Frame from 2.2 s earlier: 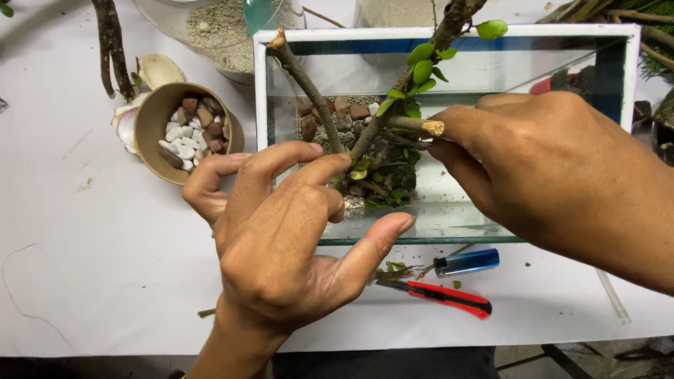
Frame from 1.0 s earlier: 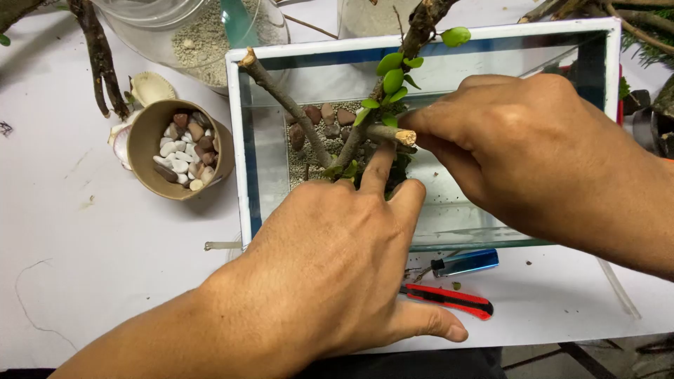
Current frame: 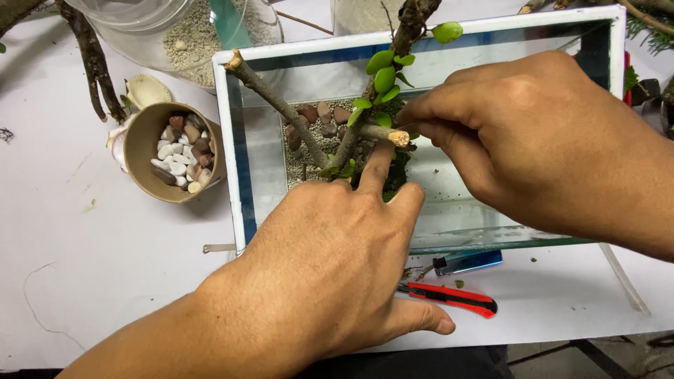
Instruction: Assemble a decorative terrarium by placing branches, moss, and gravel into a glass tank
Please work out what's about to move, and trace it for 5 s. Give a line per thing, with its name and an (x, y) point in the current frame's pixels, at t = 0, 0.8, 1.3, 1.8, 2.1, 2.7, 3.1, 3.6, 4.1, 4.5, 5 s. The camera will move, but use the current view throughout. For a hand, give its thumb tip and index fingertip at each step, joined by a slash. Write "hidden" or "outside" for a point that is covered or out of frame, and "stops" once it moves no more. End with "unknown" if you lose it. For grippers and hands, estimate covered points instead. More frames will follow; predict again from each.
left hand: (459, 327)/(397, 208) (474, 316)/(392, 195) (473, 306)/(392, 185) (392, 239)/(343, 204) (341, 180)/(387, 85) (351, 162)/(386, 72) (337, 144)/(391, 77) (333, 145)/(391, 74) (340, 145)/(394, 72) (338, 151)/(394, 66) (336, 152)/(394, 71)
right hand: (435, 128)/(404, 116) (430, 118)/(406, 110) (435, 122)/(407, 112) (429, 124)/(410, 124) (427, 120)/(429, 138) (457, 124)/(429, 138) (456, 124)/(416, 131) (460, 121)/(434, 136) (462, 126)/(415, 121) (494, 142)/(422, 113) (490, 134)/(438, 137)

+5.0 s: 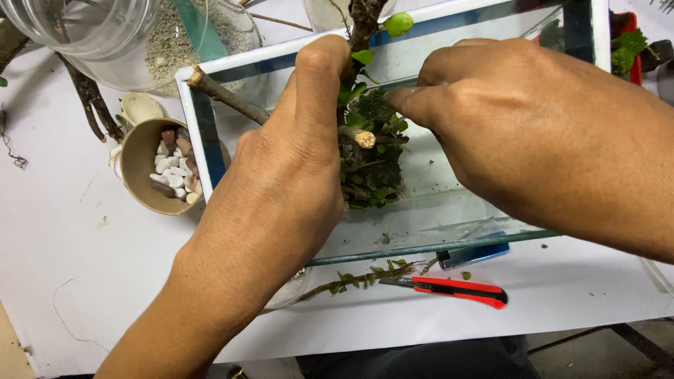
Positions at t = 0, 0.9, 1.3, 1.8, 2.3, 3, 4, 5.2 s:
left hand: (300, 160)/(352, 70) (301, 163)/(357, 69) (306, 159)/(357, 70) (314, 155)/(359, 70) (325, 149)/(362, 78) (330, 144)/(362, 73) (320, 154)/(362, 70) (311, 156)/(366, 73)
right hand: (470, 123)/(417, 130) (450, 149)/(438, 168) (428, 142)/(429, 163) (413, 140)/(434, 156) (406, 140)/(422, 149) (405, 142)/(410, 155) (414, 121)/(426, 138) (412, 121)/(423, 140)

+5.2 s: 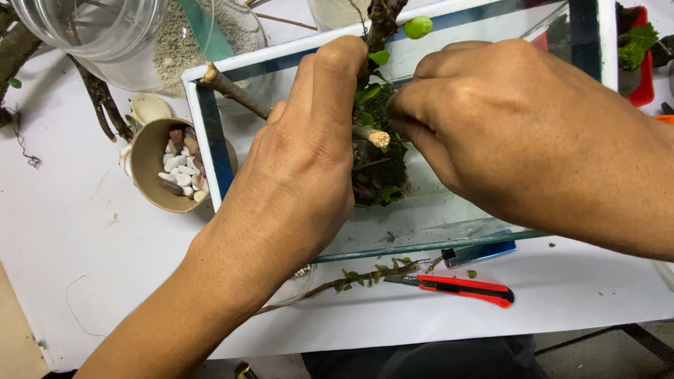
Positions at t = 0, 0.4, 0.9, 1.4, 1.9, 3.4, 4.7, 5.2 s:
metal tweezers: hidden hidden (418, 116) (488, 125) (431, 121) (397, 121) (401, 120) (459, 207)
left hand: (313, 154)/(366, 70) (319, 150)/(367, 73) (324, 140)/(369, 72) (305, 154)/(362, 76) (317, 149)/(364, 77) (323, 143)/(369, 73) (326, 134)/(368, 79) (270, 144)/(337, 69)
right hand: (413, 118)/(425, 137) (400, 126)/(423, 138) (417, 114)/(424, 108) (425, 116)/(430, 111) (426, 126)/(428, 113) (421, 117)/(431, 139) (407, 126)/(426, 134) unknown

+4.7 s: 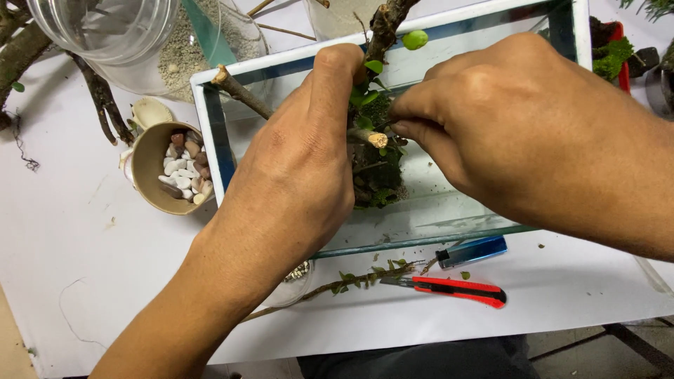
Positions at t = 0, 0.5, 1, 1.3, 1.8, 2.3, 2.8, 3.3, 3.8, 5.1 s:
metal tweezers: (394, 125) (448, 207) (507, 295) (436, 279) (421, 269) (410, 261) (408, 277) (424, 284) (410, 277) (412, 261)
left hand: (323, 137)/(363, 86) (271, 146)/(334, 77) (250, 250)/(225, 242) (234, 261)/(209, 273) (222, 248)/(209, 252) (344, 302)/(328, 287) (365, 287)/(366, 277) (362, 275)/(364, 281) (367, 274)/(365, 271) (337, 269)/(311, 275)

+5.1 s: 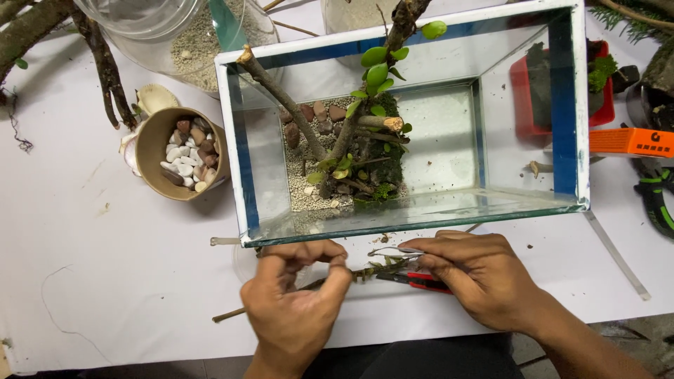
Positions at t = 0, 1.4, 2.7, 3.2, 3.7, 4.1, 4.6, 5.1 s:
metal tweezers: (411, 253) (383, 273) (376, 264) (376, 258) (370, 257) hidden hidden hidden
clear plastic cup of gravel and seedlings: (250, 263) (338, 273) (351, 273) (353, 271) (353, 270) (352, 270) (352, 274) (352, 279)
left hand: (340, 256)/(316, 260) (318, 255)/(309, 248) (336, 253)/(327, 243) (336, 253)/(327, 242) (339, 254)/(330, 245) (338, 255)/(330, 244) (339, 253)/(332, 243) (330, 261)/(330, 244)
right hand: (424, 260)/(402, 245) (371, 276)/(366, 261) (367, 267)/(365, 262) (378, 265)/(373, 255) (374, 271)/(366, 252) (367, 270)/(355, 248) (357, 268)/(361, 270) (358, 276)/(339, 264)

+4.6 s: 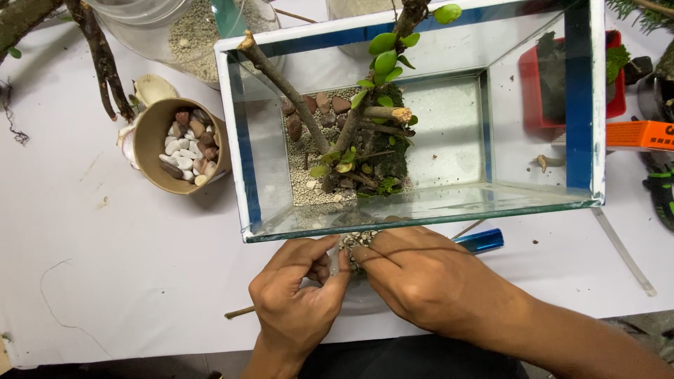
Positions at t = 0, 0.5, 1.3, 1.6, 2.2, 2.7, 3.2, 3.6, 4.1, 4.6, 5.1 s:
metal tweezers: hidden hidden (459, 249) (397, 172) (393, 173) (404, 159) (400, 161) (392, 163) (394, 164) (400, 167) (390, 166)
tiny seedling with white pebble: hidden hidden (392, 234) (350, 170) (358, 175) (362, 170) hidden hidden hidden hidden hidden
left hand: (344, 249)/(337, 238) (335, 257)/(335, 239) (330, 241)/(305, 273) (332, 241)/(309, 271) (334, 241)/(324, 260) (332, 241)/(331, 249) (336, 241)/(314, 277) (336, 240)/(313, 278) (334, 241)/(314, 277) (336, 239)/(317, 275) (334, 237)/(317, 271)
right hand: (364, 264)/(367, 266) (364, 272)/(345, 259) (497, 282)/(497, 268) (425, 179)/(424, 176) (412, 176)/(427, 175) (420, 159)/(427, 156) (426, 165)/(419, 164) (409, 163)/(395, 167) (413, 161)/(402, 164) (426, 153)/(412, 167) (412, 160)/(425, 174)

